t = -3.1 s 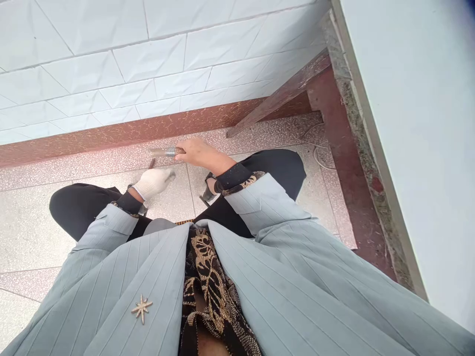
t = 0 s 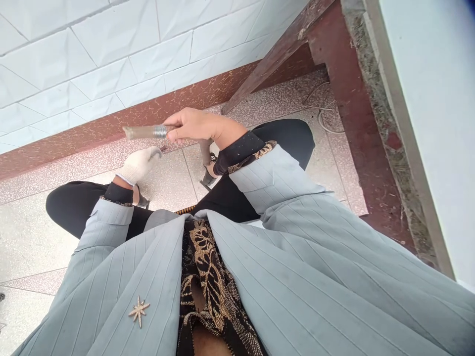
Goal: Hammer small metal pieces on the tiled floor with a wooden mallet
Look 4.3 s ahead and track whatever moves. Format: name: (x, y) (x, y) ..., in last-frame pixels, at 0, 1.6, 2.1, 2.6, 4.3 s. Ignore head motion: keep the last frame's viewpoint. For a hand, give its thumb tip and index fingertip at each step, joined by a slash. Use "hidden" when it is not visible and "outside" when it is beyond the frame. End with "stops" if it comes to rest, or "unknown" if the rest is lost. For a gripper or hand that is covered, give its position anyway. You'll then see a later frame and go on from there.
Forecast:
forked wooden stick with wire coil: (168, 131) (168, 148) (167, 117) (179, 166) (177, 167)
right hand: (162, 140)/(166, 142) (169, 154)/(167, 154) (163, 124)/(164, 130) (182, 174)/(182, 171) (179, 174)/(180, 172)

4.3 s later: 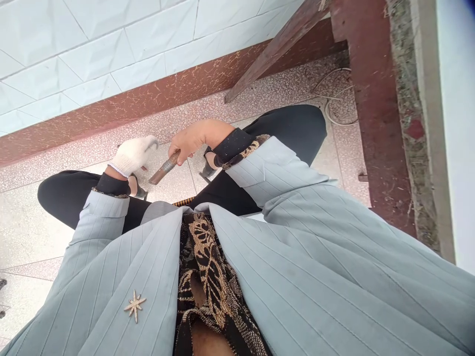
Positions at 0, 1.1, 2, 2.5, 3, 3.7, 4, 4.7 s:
forked wooden stick with wire coil: (176, 157) (164, 121) (165, 127) (180, 149) (169, 99) (176, 159) (163, 112) (164, 115)
right hand: (178, 165)/(179, 163) (166, 133)/(164, 137) (164, 140)/(164, 141) (185, 155)/(186, 154) (163, 106)/(166, 112) (182, 163)/(178, 165) (162, 123)/(163, 126) (166, 128)/(161, 131)

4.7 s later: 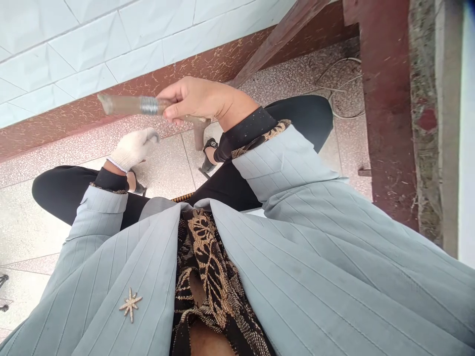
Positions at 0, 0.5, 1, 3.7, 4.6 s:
forked wooden stick with wire coil: (161, 106) (178, 136) (164, 116) (161, 105) (163, 111)
left hand: (154, 141)/(159, 143) (153, 139)/(158, 142) (146, 133)/(152, 136) (156, 141)/(162, 144) (154, 136)/(158, 139)
right hand: (163, 120)/(158, 124) (183, 140)/(182, 139) (166, 124)/(164, 129) (163, 113)/(156, 117) (163, 119)/(158, 121)

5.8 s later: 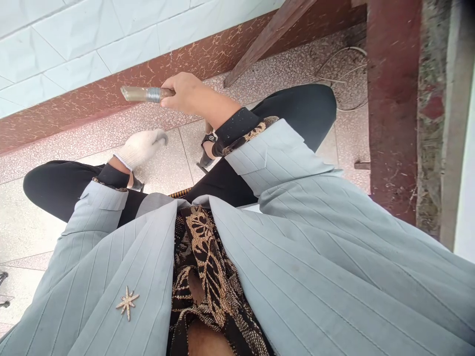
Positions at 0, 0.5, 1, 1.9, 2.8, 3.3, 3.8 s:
forked wooden stick with wire coil: (166, 95) (171, 145) (170, 73) (157, 90) (165, 132) (166, 103) (164, 117)
left hand: (160, 142)/(165, 147) (152, 133)/(155, 138) (159, 143)/(167, 146) (149, 131)/(154, 135) (148, 128)/(153, 132) (159, 142)/(164, 145) unknown
right hand: (164, 106)/(167, 104) (180, 148)/(175, 152) (148, 113)/(152, 110) (156, 102)/(155, 107) (171, 139)/(170, 142) (165, 114)/(169, 112) (164, 131)/(166, 134)

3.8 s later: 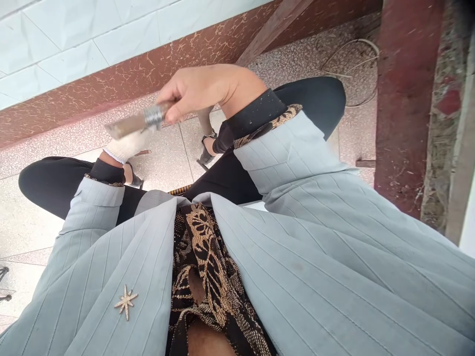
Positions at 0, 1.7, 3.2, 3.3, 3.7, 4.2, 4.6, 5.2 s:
forked wooden stick with wire coil: (164, 111) (178, 133) (171, 52) (173, 60) (180, 123) (158, 66) (177, 123) (166, 46)
short thin reddish-brown stick: hidden (143, 150) hidden hidden (158, 152) (164, 159) (159, 156) (158, 155)
right hand: (164, 126)/(166, 129) (181, 139)/(181, 137) (162, 71)/(155, 74) (167, 70)/(164, 72) (183, 129)/(184, 126) (155, 89)/(146, 91) (180, 128)/(177, 127) (156, 52)/(148, 59)

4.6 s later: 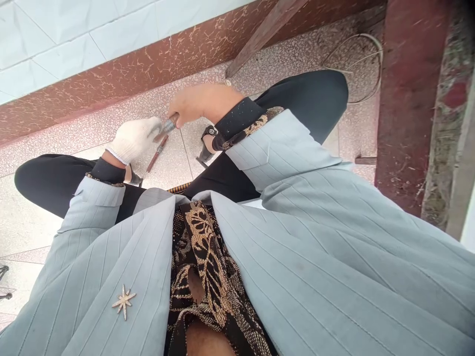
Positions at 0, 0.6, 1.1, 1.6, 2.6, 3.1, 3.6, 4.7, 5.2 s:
forked wooden stick with wire coil: (175, 120) (163, 39) (177, 122) (162, 92) (160, 101) (174, 78) (158, 91) (160, 65) (176, 112)
short thin reddish-brown stick: (157, 153) (156, 152) (157, 152) (155, 154) (158, 151) (164, 147) (162, 147) (163, 143) (163, 137)
left hand: (156, 129)/(159, 133) (150, 124)/(159, 126) (148, 122)/(154, 123) (139, 113)/(147, 117) (144, 118)/(154, 121) (153, 128)/(160, 130) (138, 118)/(148, 123) (151, 123)/(157, 127) (159, 132)/(163, 135)
right hand: (178, 125)/(176, 124) (153, 45)/(145, 54) (181, 127)/(179, 126) (151, 113)/(153, 112) (154, 118)/(149, 118) (175, 90)/(174, 83) (155, 107)/(150, 110) (157, 88)/(153, 92) (184, 118)/(181, 115)

